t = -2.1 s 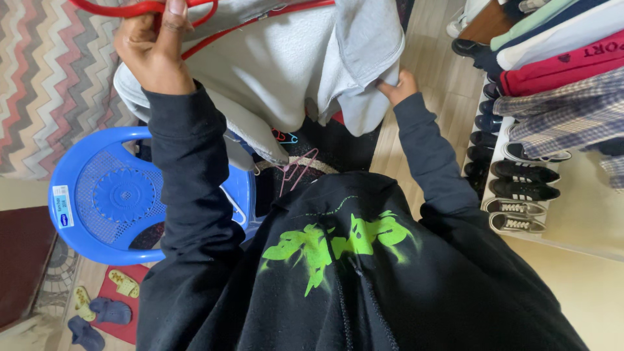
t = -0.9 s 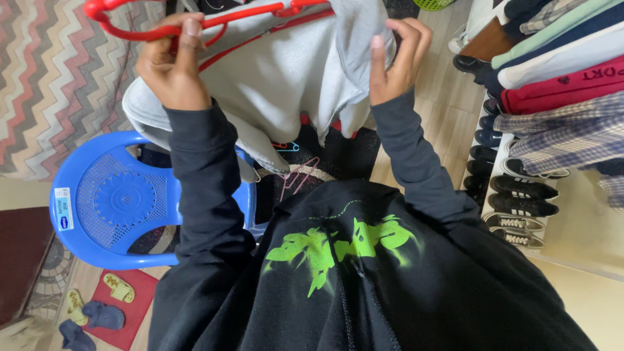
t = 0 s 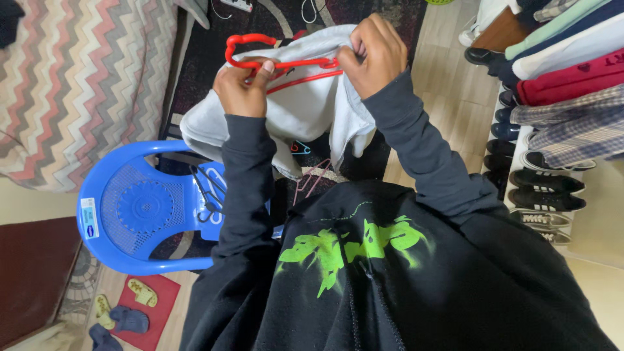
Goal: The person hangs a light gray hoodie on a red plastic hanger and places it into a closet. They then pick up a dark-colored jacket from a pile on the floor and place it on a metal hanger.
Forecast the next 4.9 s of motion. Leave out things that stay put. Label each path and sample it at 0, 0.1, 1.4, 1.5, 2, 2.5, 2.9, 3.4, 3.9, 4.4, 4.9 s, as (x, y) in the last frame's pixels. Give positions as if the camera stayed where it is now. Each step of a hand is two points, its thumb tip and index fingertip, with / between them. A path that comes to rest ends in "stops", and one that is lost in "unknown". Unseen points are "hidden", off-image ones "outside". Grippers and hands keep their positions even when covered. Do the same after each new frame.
light gray hoodie: (297, 105) (298, 105) (320, 91) (314, 90) (332, 109) (347, 122) (344, 112) (346, 113) (364, 120) (371, 112) (382, 122)
red plastic hanger: (268, 70) (272, 71) (275, 71) (271, 68) (314, 72) (346, 72) (383, 62) (373, 78) (394, 88) (415, 85) (426, 93)
left hand: (270, 64)/(268, 66) (272, 67)/(273, 65) (301, 67)/(297, 62) (298, 66)/(294, 62) (327, 76)/(325, 72) (346, 87)/(343, 68) (292, 82)/(267, 63) (293, 71)/(291, 58) (328, 102)/(326, 88) (279, 84)/(277, 75) (290, 98)/(293, 87)
right hand: (349, 45)/(363, 49) (348, 50)/(360, 52) (400, 48)/(413, 43) (404, 44)/(411, 48) (327, 81)/(333, 56) (346, 48)/(340, 58) (402, 23)/(388, 38) (366, 60)/(367, 62) (389, 59)/(385, 62) (430, 50)/(421, 59) (429, 61)/(423, 66)

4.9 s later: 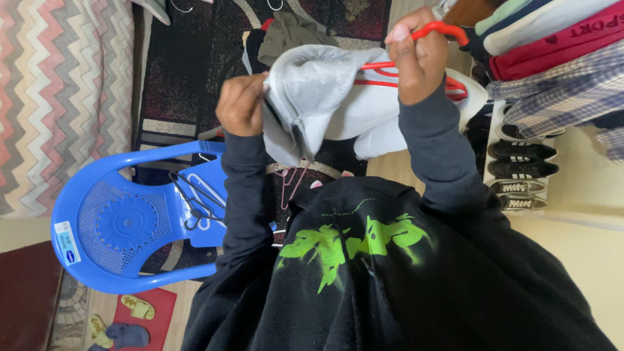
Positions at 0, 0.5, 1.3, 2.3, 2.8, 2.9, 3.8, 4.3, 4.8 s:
light gray hoodie: (361, 102) (370, 102) (357, 105) (335, 116) (335, 114) (336, 114) (319, 98) (313, 88) (309, 89)
red plastic hanger: (402, 68) (410, 67) (374, 65) (305, 92) (313, 96) (309, 100) (294, 95) (276, 84) (275, 80)
left hand: (263, 88)/(265, 76) (272, 90)/(273, 76) (354, 80)/(352, 63) (313, 95)/(311, 86) (319, 104)/(314, 93) (320, 105)/(315, 94) (307, 95)/(308, 82) (292, 81)/(290, 69) (294, 79)/(292, 68)
right hand: (400, 34)/(396, 40) (415, 26)/(408, 39) (355, 39)/(344, 42) (395, 92)/(404, 65) (407, 83)/(399, 74) (404, 83)/(395, 73) (361, 74)/(359, 52) (356, 66)/(364, 42) (337, 62)/(341, 46)

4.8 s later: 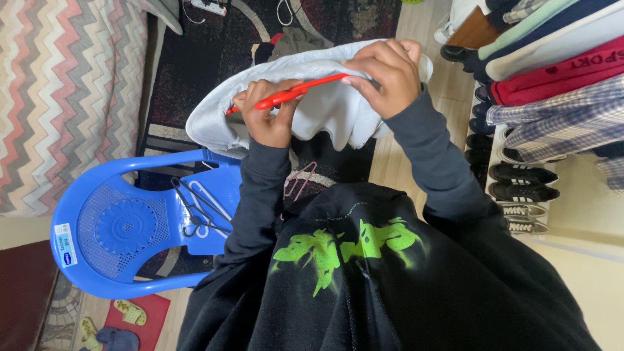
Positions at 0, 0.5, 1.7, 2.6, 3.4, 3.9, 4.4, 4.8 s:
light gray hoodie: (317, 105) (315, 107) (318, 106) (336, 135) (340, 119) (346, 121) (352, 113) (357, 116)
red plastic hanger: (285, 95) (287, 95) (283, 97) (334, 100) (364, 88) (378, 91) (389, 83) (394, 84)
left hand: (303, 95)/(301, 85) (305, 93)/(300, 87) (307, 95)/(303, 87) (341, 107)/(333, 87) (277, 89)/(277, 72) (301, 99)/(300, 86) (257, 88)/(252, 76) (261, 91)/(260, 84)
right hand: (345, 81)/(350, 66) (348, 73)/(352, 67) (357, 98)/(371, 90) (330, 83)/(321, 91) (373, 67)/(374, 61) (382, 64)/(382, 58) (402, 50)/(398, 48) (410, 51)/(406, 50)

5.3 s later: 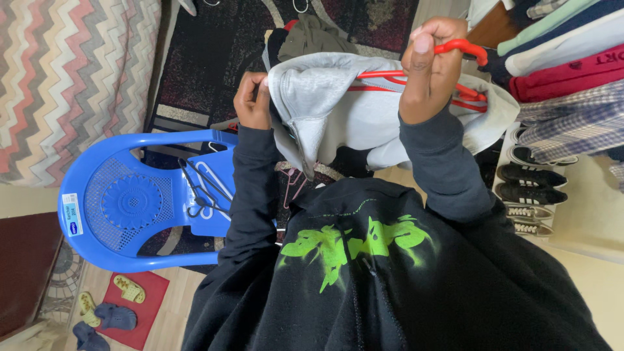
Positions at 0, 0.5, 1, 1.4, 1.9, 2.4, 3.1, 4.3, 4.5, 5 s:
light gray hoodie: (369, 111) (369, 111) (380, 98) (397, 90) (388, 96) (378, 102) (375, 103) (314, 104) (301, 91) (298, 92)
red plastic hanger: (409, 78) (407, 76) (444, 55) (490, 36) (446, 54) (430, 63) (411, 65) (287, 58) (267, 47) (271, 60)
left hand: (268, 80)/(270, 84) (272, 100)/(269, 94) (262, 120)/(266, 97) (255, 143)/(259, 133) (281, 113)/(277, 102) (275, 108)/(271, 97) (268, 119)/(259, 95) (237, 79)/(237, 68) (222, 76)/(221, 65) (243, 87)/(234, 73)
right hand: (425, 40)/(420, 39) (420, 39)/(415, 39) (480, 1)/(469, 6) outside outside/(459, 4) (451, 7)/(439, 17) (418, 14)/(409, 19) (400, 55)/(413, 22) (389, 44)/(421, 13) (344, 47)/(365, 23)

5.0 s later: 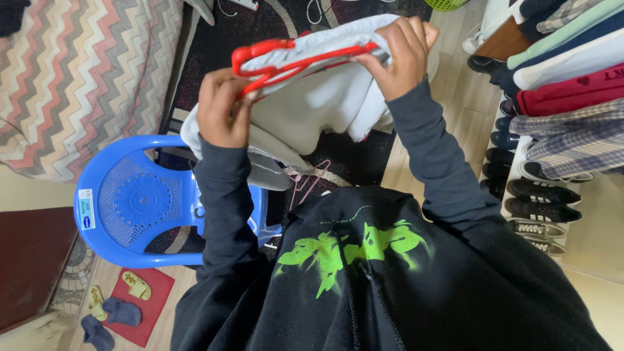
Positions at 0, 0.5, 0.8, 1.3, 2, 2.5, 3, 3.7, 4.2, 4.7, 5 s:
light gray hoodie: (307, 102) (334, 114) (332, 122) (320, 121) (324, 121) (327, 112) (307, 104) (272, 88) (284, 97) (322, 112) (326, 120)
red plastic hanger: (283, 70) (300, 98) (296, 103) (285, 108) (294, 107) (273, 99) (243, 82) (158, 51) (235, 58) (309, 82) (341, 75)
left hand: (254, 95)/(246, 82) (300, 109)/(303, 95) (301, 102)/(297, 100) (295, 107)/(291, 109) (306, 105)/(302, 104) (290, 99)/(282, 100) (256, 75)/(251, 75) (141, 33)/(155, 43) (240, 47)/(242, 51) (323, 73)/(317, 58) (309, 96)/(300, 69)
right hand: (354, 60)/(375, 38) (364, 81)/(384, 66) (362, 91)/(380, 74) (384, 89)/(370, 78) (349, 97)/(337, 84) (400, 76)/(414, 33) (394, 101)/(402, 73) (392, 98)/(409, 90) (374, 38)/(381, 12) (279, 77)/(286, 76) (332, 47)/(327, 57)

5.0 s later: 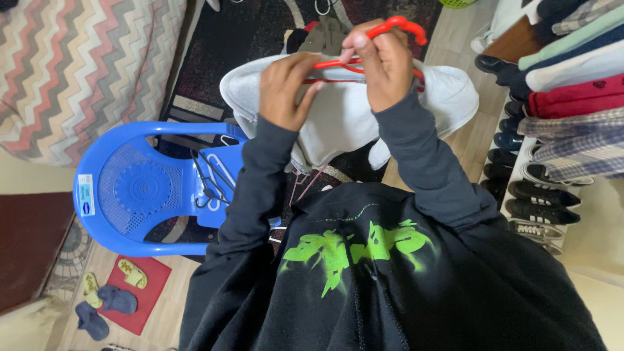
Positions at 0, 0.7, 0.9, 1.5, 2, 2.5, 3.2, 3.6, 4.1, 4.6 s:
light gray hoodie: (343, 112) (358, 123) (377, 123) (465, 142) (543, 172) (591, 188) outside outside outside outside
red plastic hanger: (361, 66) (384, 90) (414, 91) (523, 117) outside outside outside outside outside outside
left hand: (325, 87)/(318, 58) (326, 104)/(318, 100) (343, 105)/(337, 100) (455, 110)/(446, 104) (560, 127)/(553, 116) outside outside outside outside outside
right hand: (355, 36)/(348, 47) (394, 68)/(391, 62) (430, 109)/(458, 74) (550, 147)/(593, 137) outside outside outside outside outside unknown

